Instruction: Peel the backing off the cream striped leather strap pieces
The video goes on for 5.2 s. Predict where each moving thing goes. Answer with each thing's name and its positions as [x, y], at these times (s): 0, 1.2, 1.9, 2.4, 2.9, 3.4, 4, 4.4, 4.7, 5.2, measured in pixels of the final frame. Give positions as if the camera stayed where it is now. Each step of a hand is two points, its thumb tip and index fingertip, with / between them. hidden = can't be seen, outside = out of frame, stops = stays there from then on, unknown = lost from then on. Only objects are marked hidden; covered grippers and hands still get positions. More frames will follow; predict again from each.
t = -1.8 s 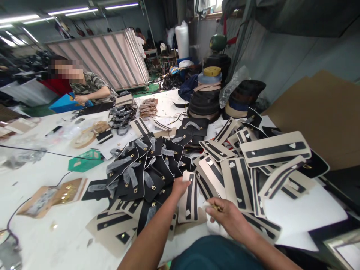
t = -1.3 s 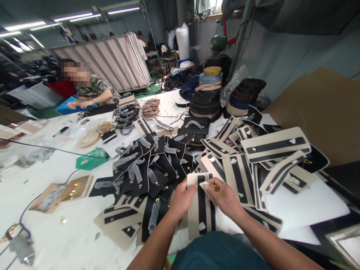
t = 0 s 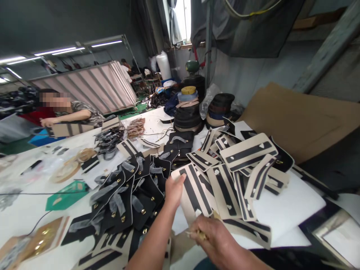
cream striped leather piece: [194, 195] [237, 138] stops
cream striped leather piece: hidden [158, 166] [169, 183] [191, 188] [191, 189] [181, 202] [184, 215] [186, 215] [185, 216] [197, 221]
bunch of peeled backing strips: [200, 235] [205, 208] [194, 216] [188, 217] [189, 215] outside [211, 223] [218, 222] [222, 224] [227, 226]
left hand: [187, 175]/[185, 173] [165, 171]/[164, 167] [152, 192]/[158, 188] [167, 208]/[176, 201] [180, 209]/[180, 202] [170, 211]/[171, 212] [190, 201]/[180, 188] [192, 199]/[184, 189] [188, 196]/[185, 192] [194, 199]/[179, 190]
right hand: [195, 231]/[194, 235] [194, 206]/[201, 219] [184, 216]/[194, 228] [179, 216]/[189, 229] [181, 214]/[187, 227] outside [202, 225]/[203, 225] [209, 221]/[211, 231] [212, 222]/[212, 228] [217, 226]/[216, 228]

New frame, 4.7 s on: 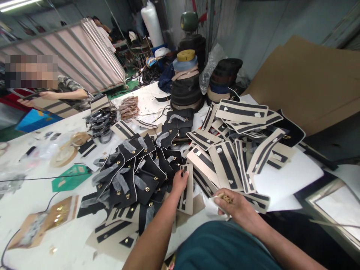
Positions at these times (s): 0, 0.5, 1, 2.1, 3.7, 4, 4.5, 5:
cream striped leather piece: [186, 190] [197, 193] [203, 201] [203, 196] [228, 143] stops
cream striped leather piece: hidden hidden hidden hidden [165, 141] [166, 134] [164, 145] [194, 197]
bunch of peeled backing strips: [225, 198] [229, 200] [224, 199] [216, 186] hidden hidden [211, 166] [210, 174]
left hand: [189, 173]/[185, 170] [195, 175]/[179, 168] [199, 189]/[198, 187] [206, 186]/[205, 184] [172, 137]/[166, 130] [168, 136]/[165, 129] [162, 137]/[163, 134] [187, 172]/[195, 165]
right hand: [215, 197]/[214, 201] [220, 201]/[218, 202] [213, 199]/[219, 208] [207, 187]/[211, 195] unknown

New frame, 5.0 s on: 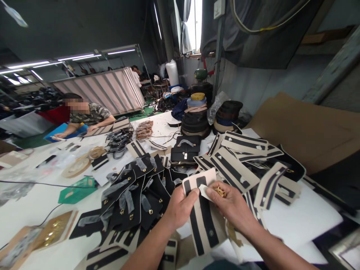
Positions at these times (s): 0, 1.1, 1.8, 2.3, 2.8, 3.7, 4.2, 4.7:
cream striped leather piece: [205, 212] [192, 215] [194, 211] [197, 195] [215, 199] [239, 128] [239, 135] [239, 135]
bunch of peeled backing strips: [219, 192] [226, 234] [220, 232] [220, 224] [219, 228] [262, 225] [254, 222] [261, 229]
left hand: [200, 188]/[206, 183] [190, 222]/[181, 216] [197, 221]/[197, 220] [205, 219]/[206, 214] [210, 217]/[211, 219] [245, 146]/[235, 140] [190, 178]/[181, 170] [182, 178]/[176, 172]
right hand: [207, 188]/[210, 199] [217, 236]/[214, 233] [210, 232]/[213, 240] [210, 222]/[216, 233] [214, 226]/[222, 236] [247, 221]/[246, 232] [242, 216]/[240, 225] [244, 222]/[250, 238]

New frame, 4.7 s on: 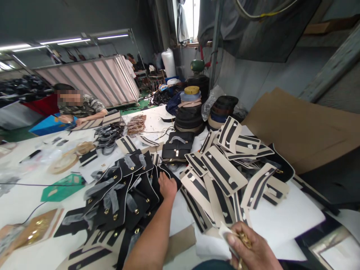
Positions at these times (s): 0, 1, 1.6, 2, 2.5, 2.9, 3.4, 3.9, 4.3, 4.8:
cream striped leather piece: [170, 178] [161, 212] [160, 216] [159, 227] [188, 262] [186, 250] [184, 251] [194, 258] [197, 256] [203, 229]
bunch of peeled backing strips: [243, 239] [182, 223] [174, 229] outside [215, 251] [219, 243] [203, 231] [205, 230] [206, 238] [221, 263]
left hand: [170, 178]/[165, 171] [155, 220]/[165, 212] [164, 223]/[165, 218] [160, 225]/[161, 225] [167, 263]/[157, 253] [184, 216]/[181, 214] [182, 222]/[184, 219] [194, 229]/[195, 223] [195, 231]/[196, 230] [197, 208]/[199, 206]
right hand: [226, 232]/[231, 247] [169, 228]/[178, 236] [166, 229]/[172, 238] outside [204, 258]/[211, 268] [208, 245]/[211, 255] [193, 230]/[202, 241] [195, 227]/[204, 240] [198, 237]/[203, 247] [213, 257]/outside

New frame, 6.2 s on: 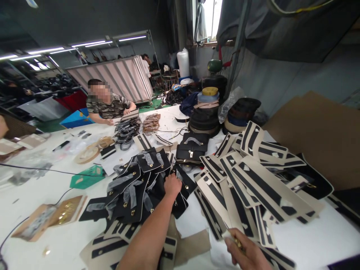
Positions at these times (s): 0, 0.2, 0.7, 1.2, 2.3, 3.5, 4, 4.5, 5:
cream striped leather piece: [177, 194] [183, 196] [234, 269] [210, 245] [217, 240] [186, 225] [202, 242] [215, 252] [200, 233]
bunch of peeled backing strips: [237, 243] [240, 245] [235, 232] [244, 231] [238, 235] [232, 234] [222, 230] [222, 230] outside
left hand: [177, 179]/[177, 176] [177, 184]/[180, 179] [195, 208]/[215, 213] [203, 211]/[205, 206] [203, 213]/[204, 207] [179, 205]/[172, 205] [192, 214]/[192, 210] [211, 229]/[211, 224] [193, 212]/[192, 212]
right hand: [224, 236]/[226, 245] [227, 239]/[229, 250] [226, 228]/[219, 235] [239, 227]/[228, 237] [226, 232]/[233, 245] [224, 231]/[226, 243] [211, 228]/[214, 238] [212, 230]/[216, 239] outside

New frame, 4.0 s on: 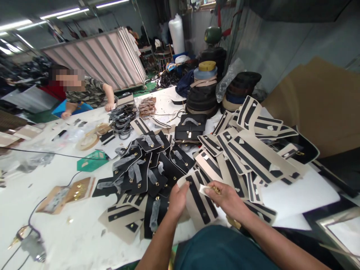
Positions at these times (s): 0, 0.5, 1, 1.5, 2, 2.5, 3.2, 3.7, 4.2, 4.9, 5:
cream striped leather piece: [197, 199] [208, 203] [197, 195] [193, 196] [191, 188] [197, 175] [257, 155] [293, 129] [273, 127] stops
black leather piece with handle: hidden hidden hidden hidden hidden hidden hidden hidden [159, 176] [162, 170] [160, 170]
bunch of peeled backing strips: [215, 190] [215, 189] [210, 227] [219, 205] [213, 201] [213, 197] [258, 190] [260, 212] [235, 205] [226, 203] [224, 202]
left hand: [189, 182]/[189, 180] [205, 189]/[205, 186] [190, 181]/[190, 182] [196, 204]/[192, 202] [195, 199]/[198, 199] [207, 197]/[203, 189] [240, 173]/[238, 171] [255, 139]/[242, 130] [182, 179]/[179, 168] [174, 187]/[172, 172] [170, 185]/[169, 174]
right hand: [205, 188]/[208, 196] [206, 189]/[210, 197] [203, 223]/[205, 229] [210, 205]/[215, 212] [205, 201]/[212, 208] [205, 195]/[212, 203] [250, 191]/[251, 202] [254, 208]/[242, 205] [223, 203]/[221, 203] [216, 200]/[217, 207] [215, 200]/[217, 210]

